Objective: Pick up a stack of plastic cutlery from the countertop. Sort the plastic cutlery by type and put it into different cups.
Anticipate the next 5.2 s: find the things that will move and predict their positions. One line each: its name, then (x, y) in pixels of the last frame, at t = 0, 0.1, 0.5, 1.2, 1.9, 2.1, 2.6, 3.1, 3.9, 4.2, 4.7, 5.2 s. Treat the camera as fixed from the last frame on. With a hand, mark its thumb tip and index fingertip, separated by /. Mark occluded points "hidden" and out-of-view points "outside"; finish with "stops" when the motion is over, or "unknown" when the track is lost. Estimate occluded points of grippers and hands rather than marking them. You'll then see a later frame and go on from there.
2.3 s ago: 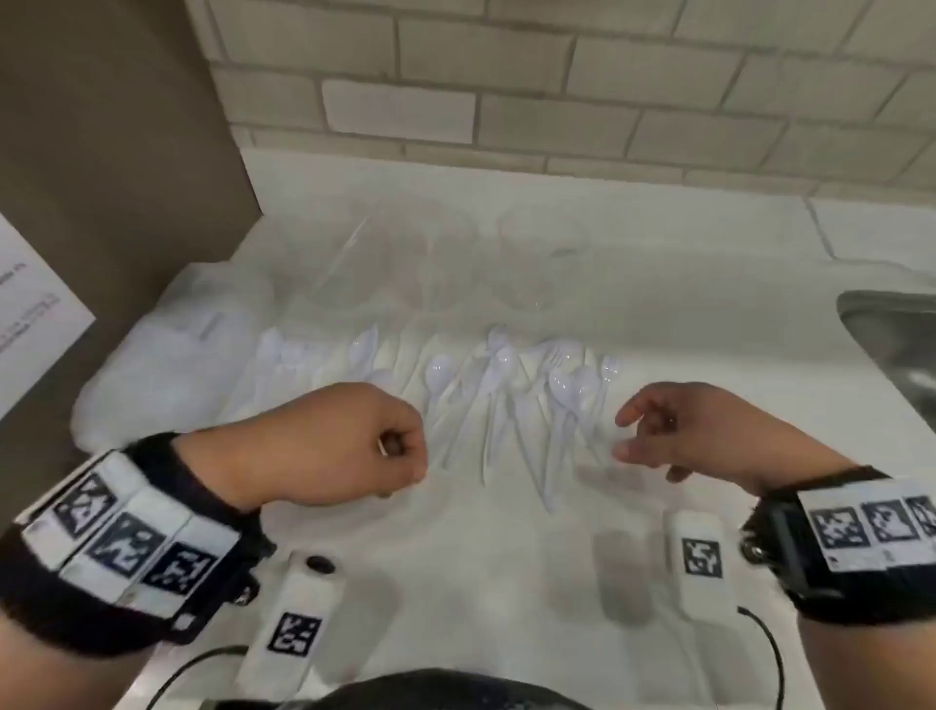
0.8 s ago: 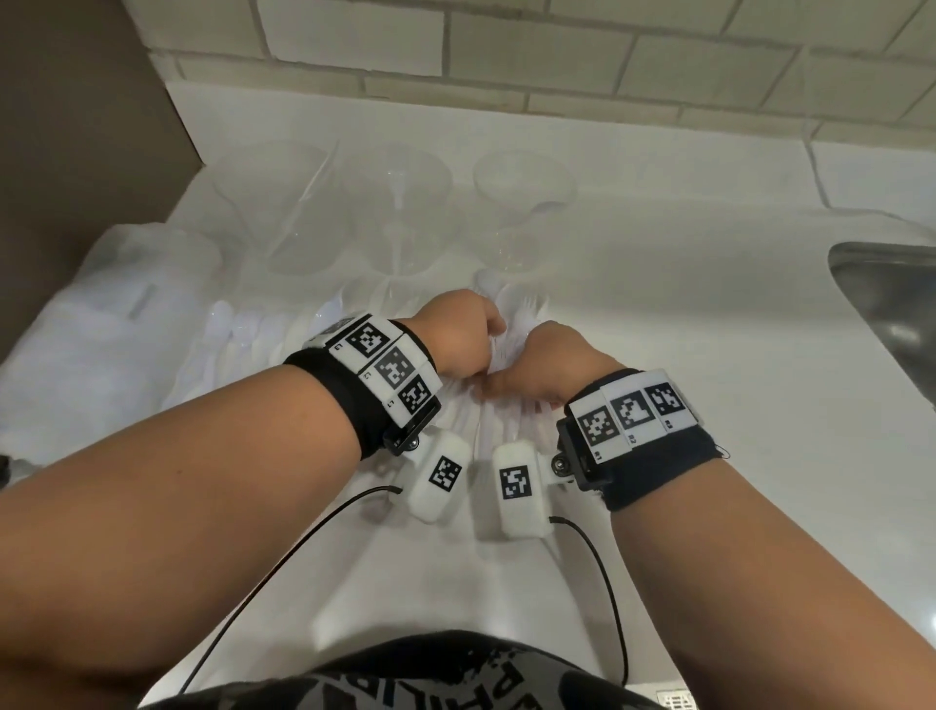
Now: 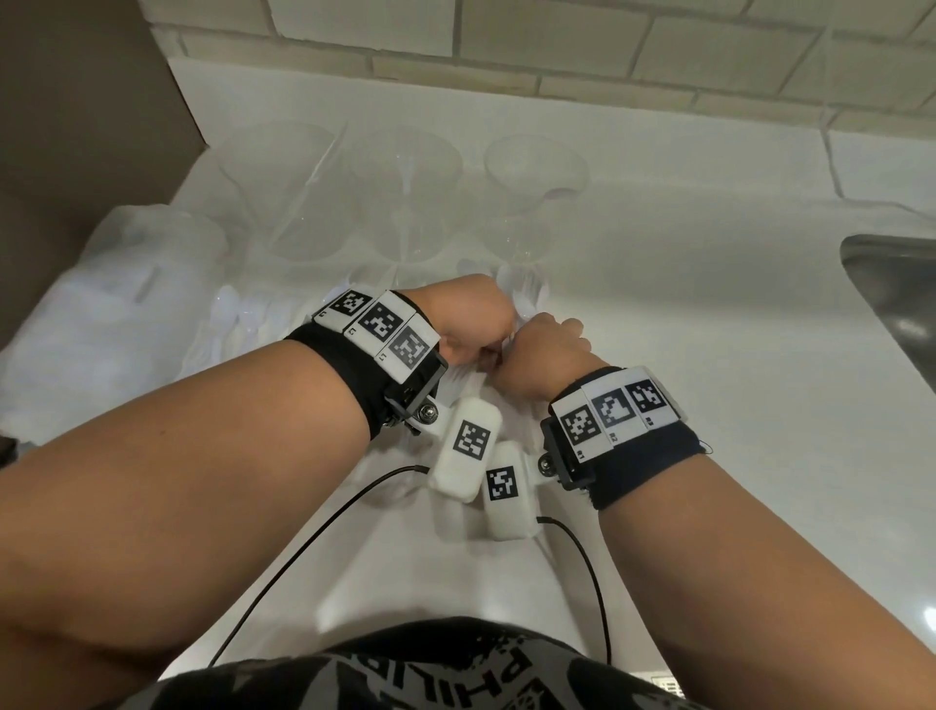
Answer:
bunch of white plastic cutlery: (519, 305) (522, 304) (519, 296) (519, 285) (330, 239) (316, 202) (253, 77) (254, 120) (257, 148) (273, 134) (242, 204) (204, 199)
left hand: (503, 321)/(516, 318) (501, 330)/(517, 327) (480, 352)/(519, 341) (455, 274)/(452, 281) (260, 114)/(266, 92) (207, 94)/(157, 62) (282, 233)/(327, 231) (272, 231)/(303, 212) (268, 228)/(305, 211) (260, 233)/(307, 220) (229, 137)/(153, 40) (200, 127)/(134, 76)
right hand: (503, 357)/(536, 332) (513, 364)/(543, 332) (518, 357)/(520, 357) (522, 341)/(524, 332) (320, 294)/(299, 267) (283, 240)/(275, 222) (210, 171)/(235, 96) (193, 191)/(241, 109) (209, 204)/(217, 173) (221, 181)/(221, 170) (225, 286)/(205, 251) (215, 306)/(246, 291)

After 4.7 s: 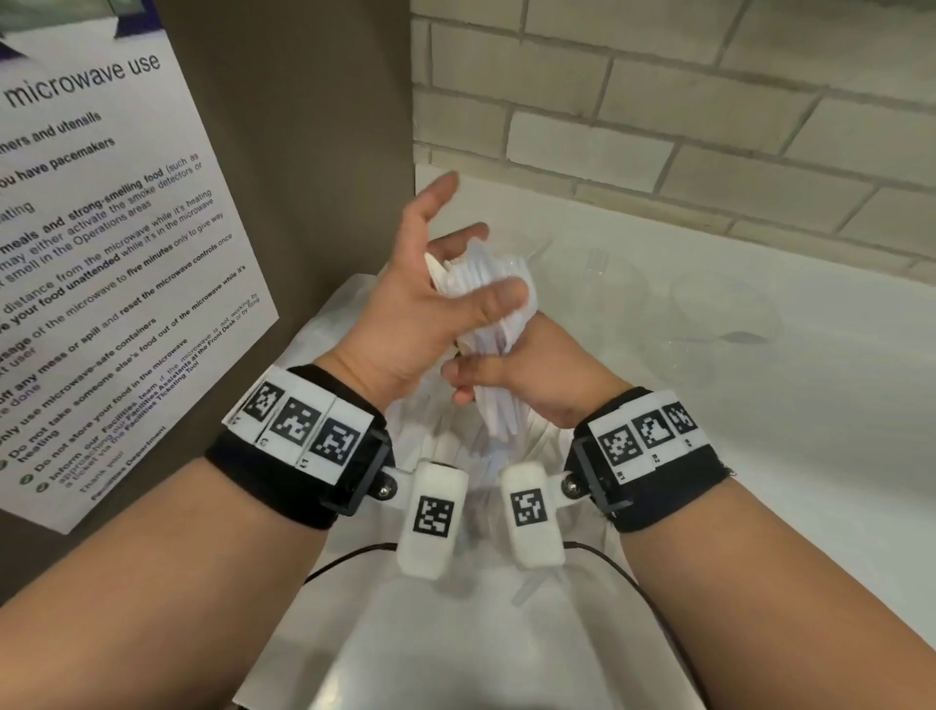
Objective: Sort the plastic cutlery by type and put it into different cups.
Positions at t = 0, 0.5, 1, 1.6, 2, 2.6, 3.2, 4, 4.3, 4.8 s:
bunch of white plastic cutlery: (490, 315) (459, 303) (448, 286) (427, 286) (441, 305) (432, 314) (431, 313) (409, 297) (450, 311) (480, 316)
white plastic knives: hidden hidden hidden hidden (461, 311) (468, 325) (518, 322) (502, 250) hidden hidden
white plastic forks: hidden hidden hidden hidden hidden hidden hidden hidden (461, 279) (525, 303)
left hand: (530, 285)/(471, 191) (484, 256)/(453, 216) (489, 297)/(508, 296) (471, 314)/(470, 305) (495, 338)/(493, 301) (504, 340)/(499, 306) (449, 285)/(475, 314) (426, 281)/(445, 304) (467, 287)/(495, 298) (502, 304)/(528, 313)
right hand: (447, 370)/(440, 339) (432, 384)/(460, 378) (427, 402)/(436, 397) (407, 282)/(443, 270) (454, 265)/(466, 290) (456, 276)/(453, 283) (517, 253)/(507, 251) (514, 190)/(517, 179) (519, 203)/(504, 198) (553, 241)/(532, 261)

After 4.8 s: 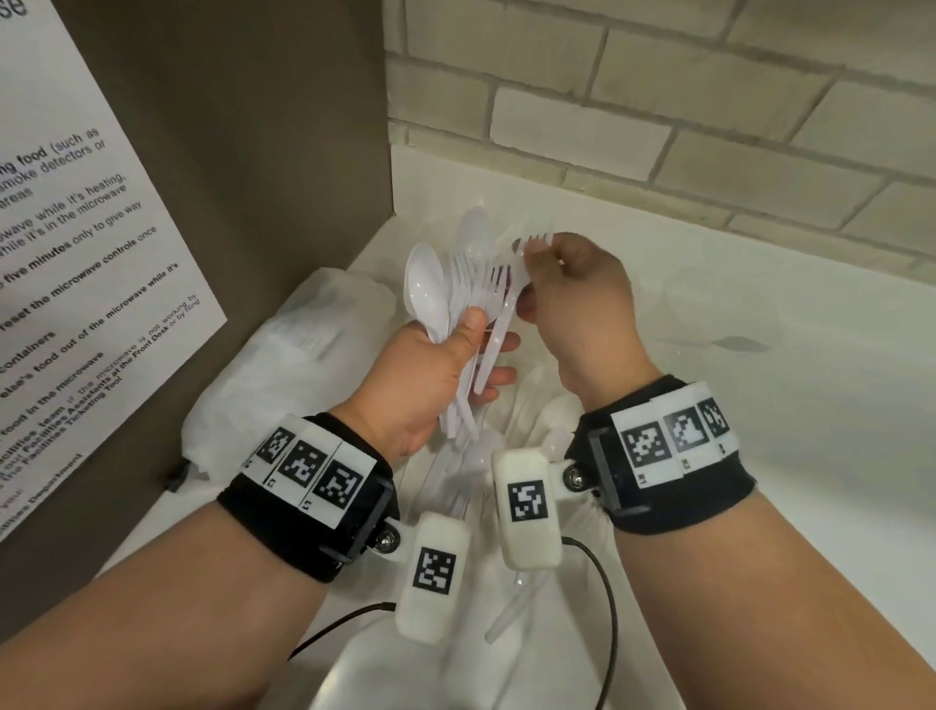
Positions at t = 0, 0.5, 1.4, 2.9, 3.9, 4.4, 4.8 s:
bunch of white plastic cutlery: (453, 322) (446, 328) (447, 333) (482, 356) (484, 307) (495, 316) (543, 343)
white plastic forks: (505, 307) (514, 276) (567, 261) (535, 249) (601, 243) (570, 294) (570, 294)
left hand: (479, 308)/(507, 318) (487, 320)/(502, 333) (479, 327)/(511, 332) (513, 369)/(549, 376) (511, 306)/(518, 331) (539, 336)/(520, 347) (579, 409)/(550, 379)
right hand: (536, 238)/(513, 260) (449, 273)/(487, 294) (573, 223)/(581, 208) (500, 262)/(500, 256) (570, 221)/(586, 220) (577, 211)/(579, 216) (501, 308)/(525, 244)

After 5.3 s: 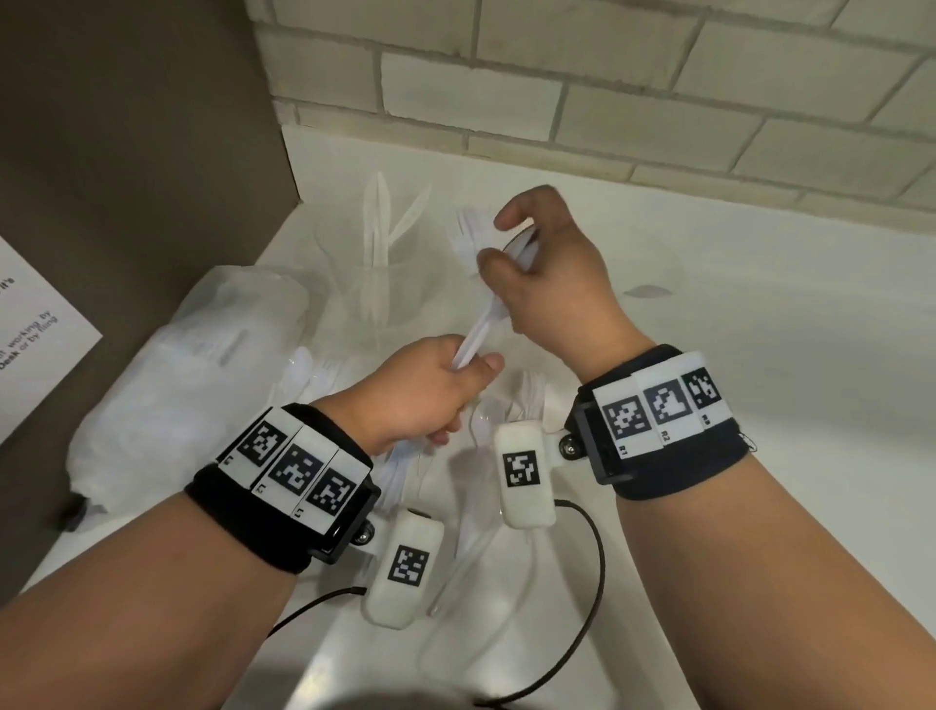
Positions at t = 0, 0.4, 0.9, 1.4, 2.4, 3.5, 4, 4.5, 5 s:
bunch of white plastic cutlery: (491, 307) (574, 270) (635, 264) (600, 284) stops
bunch of white plastic cutlery: (453, 461) (453, 461) (453, 461) (481, 437) (453, 447) (469, 417) (465, 422) (457, 415) (454, 410)
left hand: (503, 353)/(477, 382) (512, 393)/(492, 342) (443, 611)/(477, 468) (499, 505)/(476, 429) (427, 467)/(412, 416) (429, 425)/(451, 360) (456, 455)/(453, 354) (460, 444)/(453, 386) (453, 442)/(445, 371)
right hand: (483, 252)/(501, 232) (584, 202)/(604, 182) (643, 193)/(664, 174) (618, 221)/(628, 200) (452, 469)/(518, 459) (485, 461)/(502, 410) (479, 467)/(481, 406) (472, 450)/(486, 424) (470, 455)/(488, 425)

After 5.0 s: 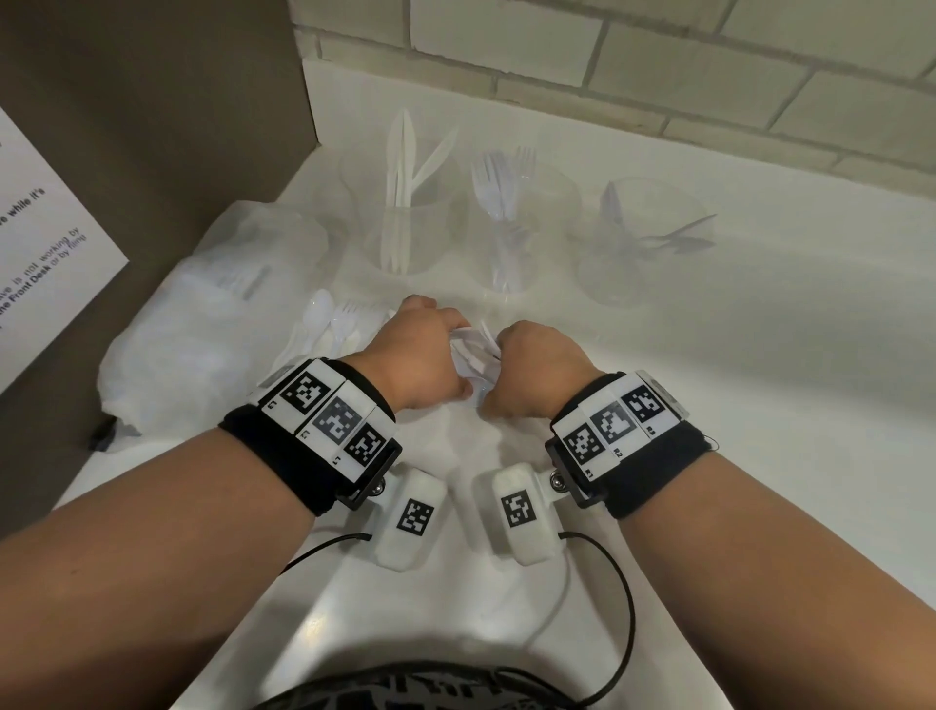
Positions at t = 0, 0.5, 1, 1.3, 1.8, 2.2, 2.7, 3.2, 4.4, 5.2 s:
bunch of white plastic cutlery: (475, 356) (471, 342) (492, 182) (481, 160) (458, 188) (463, 167) (396, 229) (376, 232) (372, 232) (382, 247)
left hand: (470, 390)/(465, 320) (451, 332)/(446, 255) (434, 262)/(494, 321) (445, 267)/(479, 269) (424, 254)/(455, 237) (370, 209)/(436, 242) (451, 218)/(414, 145) (388, 175)/(367, 114) (415, 267)/(388, 232) (436, 272)/(397, 246)
right hand: (486, 403)/(506, 374) (480, 391)/(498, 364) (460, 196)/(463, 175) (429, 195)/(446, 190) (396, 210)/(419, 199) (406, 209)/(415, 189) (369, 302)/(370, 287) (353, 332)/(383, 318) (326, 156)/(370, 173) (358, 173)/(381, 160)

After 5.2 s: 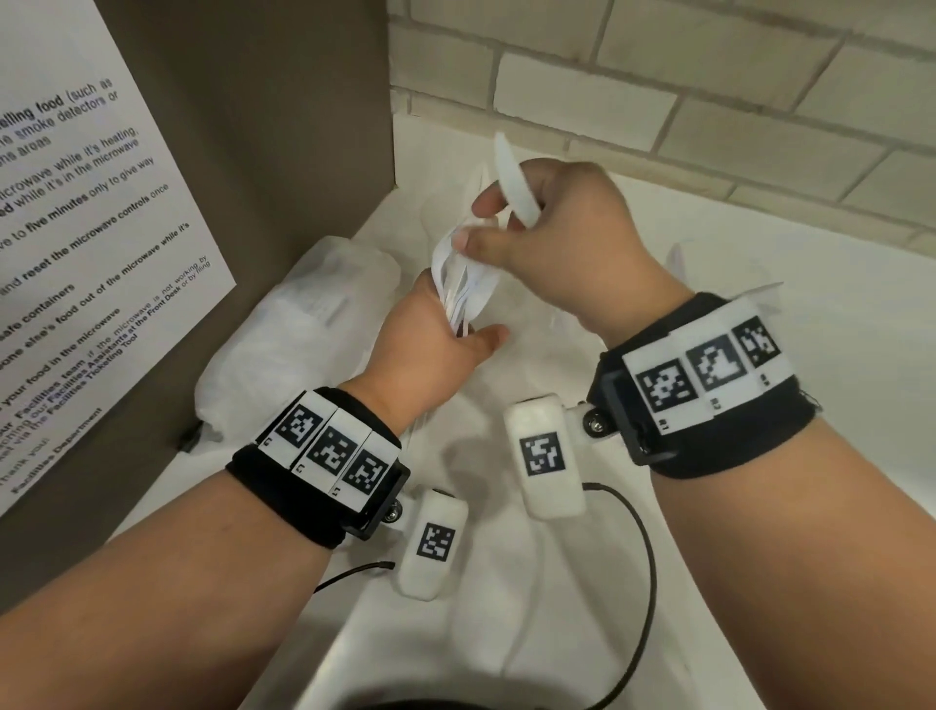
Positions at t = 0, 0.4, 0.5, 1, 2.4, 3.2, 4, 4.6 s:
bunch of white plastic cutlery: (458, 290) (460, 288) (460, 284) (459, 286) (449, 294) (395, 288) (428, 296) (456, 294)
white plastic knives: (515, 183) (521, 204) (515, 207) (497, 218) (569, 113) (476, 213) (479, 192) (479, 192)
white plastic forks: hidden hidden hidden hidden hidden hidden (517, 261) (499, 212)
left hand: (506, 318)/(471, 290) (511, 323)/(473, 264) (509, 316)/(468, 254) (507, 309)/(479, 264) (490, 307)/(486, 330) (429, 274)/(445, 288) (459, 281)/(495, 281) (482, 297)/(472, 288)
right hand: (455, 228)/(476, 218) (499, 234)/(486, 228) (481, 233)/(488, 244) (460, 245)/(475, 249) (650, 23)/(640, 23) (470, 171)/(474, 162) (557, 172)/(543, 195) (457, 231)/(445, 232)

